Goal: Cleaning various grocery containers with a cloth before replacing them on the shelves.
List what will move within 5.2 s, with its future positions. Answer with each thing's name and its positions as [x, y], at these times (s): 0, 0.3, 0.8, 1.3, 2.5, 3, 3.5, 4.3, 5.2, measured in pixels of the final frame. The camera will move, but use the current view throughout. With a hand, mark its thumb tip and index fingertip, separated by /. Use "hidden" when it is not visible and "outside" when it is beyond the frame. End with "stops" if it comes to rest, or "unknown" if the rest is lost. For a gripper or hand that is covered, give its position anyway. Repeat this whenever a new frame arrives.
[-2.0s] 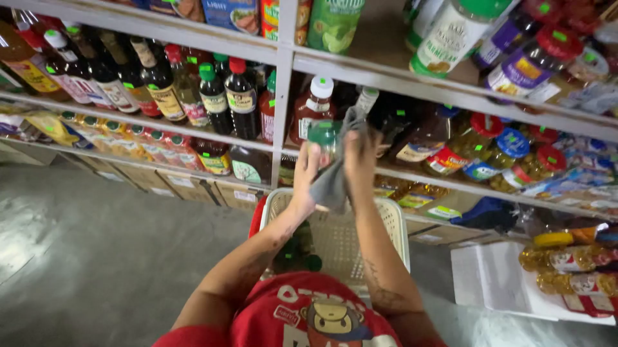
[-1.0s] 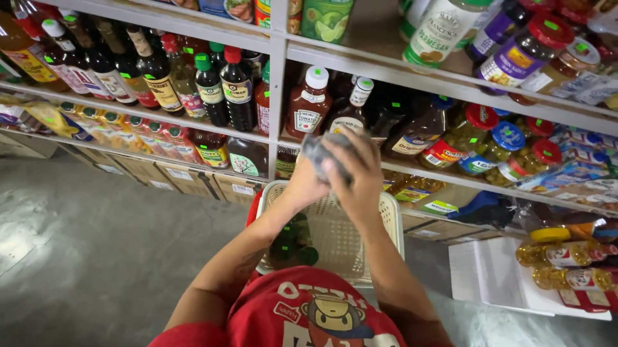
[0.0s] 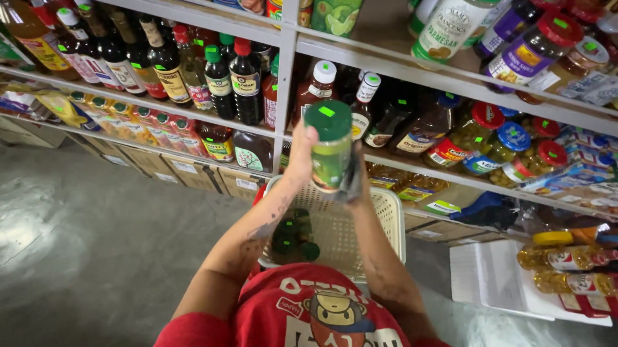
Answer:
green-lidded jar with green label: [329, 145] [334, 131] [325, 132] [330, 136] [324, 122] [337, 162] [342, 135] [339, 132] [330, 142]
gray cleaning cloth: [351, 178] [346, 162] [333, 173] [355, 177] [326, 188] [358, 154] [331, 175] [323, 176] [330, 170]
left hand: [326, 119]/[328, 98] [347, 128]/[333, 114] [316, 118]/[316, 113] [336, 130]/[333, 109] [324, 130]/[321, 107] [348, 182]/[341, 141] [336, 128]/[337, 128] [330, 130]/[340, 125] [344, 144]/[329, 127]
right hand: [360, 133]/[330, 129] [344, 149]/[362, 134] [331, 153]/[345, 127] [377, 155]/[362, 132] [347, 146]/[340, 153] [354, 131]/[362, 118] [317, 169]/[322, 144] [319, 164]/[336, 138] [355, 142]/[353, 130]

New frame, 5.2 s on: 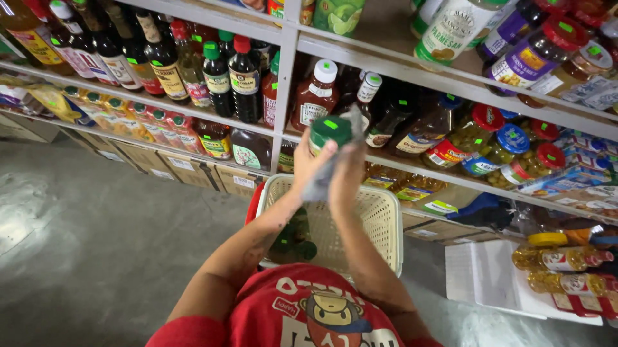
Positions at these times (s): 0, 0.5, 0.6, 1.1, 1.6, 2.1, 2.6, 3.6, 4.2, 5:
green-lidded jar with green label: [328, 140] [310, 124] [311, 124] [332, 158] [331, 157] [336, 155] [342, 147] [335, 139] [377, 85] outside
gray cleaning cloth: [328, 169] [316, 193] [330, 186] [352, 163] [352, 160] [341, 204] [348, 181] [329, 207] [386, 168] [389, 80]
left hand: [342, 142]/[327, 124] [304, 132]/[294, 102] [312, 129]/[303, 96] [343, 180]/[336, 140] [336, 142]/[339, 134] [343, 146]/[341, 123] [341, 144]/[342, 130] [322, 125]/[326, 105] [385, 137]/[367, 51] [380, 27]/outside
right hand: [354, 141]/[351, 128] [335, 175]/[318, 163] [347, 165]/[336, 162] [365, 153]/[364, 142] [360, 146]/[359, 119] [357, 155]/[346, 146] [363, 141]/[363, 115] [363, 149]/[340, 142] [354, 154]/[389, 104] [392, 30]/[403, 34]

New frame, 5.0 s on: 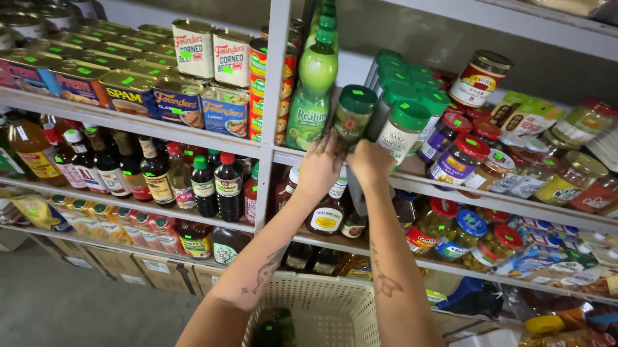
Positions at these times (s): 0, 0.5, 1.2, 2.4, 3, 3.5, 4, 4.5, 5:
green-lidded jar with green label: [351, 116] [346, 112] [344, 106] hidden hidden hidden [339, 155] stops
green-lidded jar with green label: hidden hidden hidden outside outside [308, 298] [330, 249] [328, 242] [324, 256]
gray cleaning cloth: [357, 191] [350, 183] [347, 185] outside outside [342, 297] [329, 297] [324, 300] [335, 232]
left hand: [343, 157]/[336, 130] [352, 142]/[333, 144] [351, 139]/[334, 155] outside outside/[296, 342] [314, 298]/[301, 270] [325, 237]/[317, 232] [324, 241]/[320, 215] [331, 252]/[325, 230]
right hand: [353, 157]/[361, 158] [353, 142]/[354, 152] [353, 138]/[353, 150] outside outside [353, 272]/[346, 266] [342, 274]/[345, 260] [339, 252]/[335, 243] [330, 242]/[335, 231]

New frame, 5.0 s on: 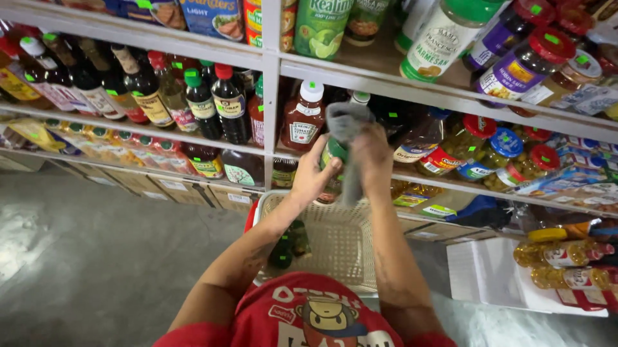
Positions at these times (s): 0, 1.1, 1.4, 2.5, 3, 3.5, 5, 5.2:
green-lidded jar with green label: [334, 166] [334, 138] [336, 141] [331, 171] [329, 142] [331, 139] [323, 144] [328, 143]
gray cleaning cloth: [349, 140] [346, 180] [341, 183] [333, 123] [342, 177] [341, 173] [391, 149] [340, 135]
left hand: [342, 163]/[337, 137] [342, 132]/[320, 120] [333, 138]/[340, 120] [339, 154]/[326, 140] [325, 129]/[326, 114] [344, 130]/[329, 117] [314, 120]/[307, 114] [339, 156]/[329, 125]
right hand: [342, 151]/[348, 139] [352, 154]/[366, 134] [362, 153]/[367, 139] [349, 134]/[350, 129] [349, 148]/[346, 137] [331, 145]/[347, 128] [400, 167]/[417, 150] [321, 167]/[349, 132]

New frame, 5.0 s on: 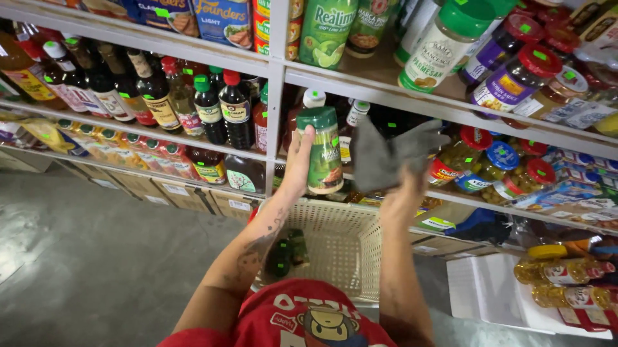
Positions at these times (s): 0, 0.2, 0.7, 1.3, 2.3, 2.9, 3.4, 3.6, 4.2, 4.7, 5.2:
green-lidded jar with green label: [323, 149] [328, 148] [331, 155] [338, 158] [338, 165] [346, 161] [341, 159] [328, 140] [326, 140] [331, 144] [321, 142]
gray cleaning cloth: [388, 154] [340, 140] [355, 147] [363, 146] [345, 145] [353, 135] [367, 127] [340, 147] [372, 168] [346, 154] [351, 185]
left hand: [314, 126]/[308, 121] [339, 160]/[329, 131] [326, 130]/[332, 130] [343, 144]/[334, 133] [354, 184]/[340, 153] [356, 182]/[340, 144] [349, 140]/[339, 133] [338, 130]/[333, 125] [330, 131]/[320, 114] [336, 142]/[327, 133] [317, 137]/[312, 118]
right hand: [397, 171]/[413, 156] [321, 170]/[348, 137] [354, 147]/[350, 129] [371, 142]/[359, 138] [337, 153]/[344, 132] [358, 131]/[359, 128] [375, 138]/[358, 135] [337, 160]/[342, 147] [376, 166]/[371, 170] [339, 162]/[351, 149] [359, 170]/[354, 178]

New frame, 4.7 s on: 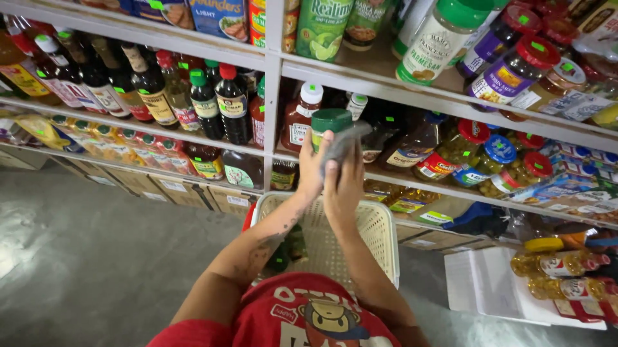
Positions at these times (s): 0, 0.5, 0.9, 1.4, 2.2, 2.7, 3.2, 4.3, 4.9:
green-lidded jar with green label: [329, 137] [318, 134] [333, 149] [330, 169] [360, 114] outside outside outside outside
gray cleaning cloth: [344, 147] [350, 178] [353, 156] [351, 140] [366, 167] [381, 52] [372, 50] [366, 48] [362, 55]
left hand: [333, 134]/[325, 126] [314, 130]/[309, 110] [330, 137]/[324, 116] [350, 163]/[341, 144] [368, 149]/[350, 77] [359, 20]/outside [350, 41]/[340, 4] [342, 44]/[340, 18] [340, 59]/[340, 37]
right hand: [337, 155]/[349, 142] [358, 163]/[352, 171] [353, 138]/[346, 127] [348, 136]/[351, 130] [344, 166]/[375, 132] [357, 22]/outside [356, 39]/[386, 27] [355, 31]/[380, 27] [358, 46]/[379, 35]

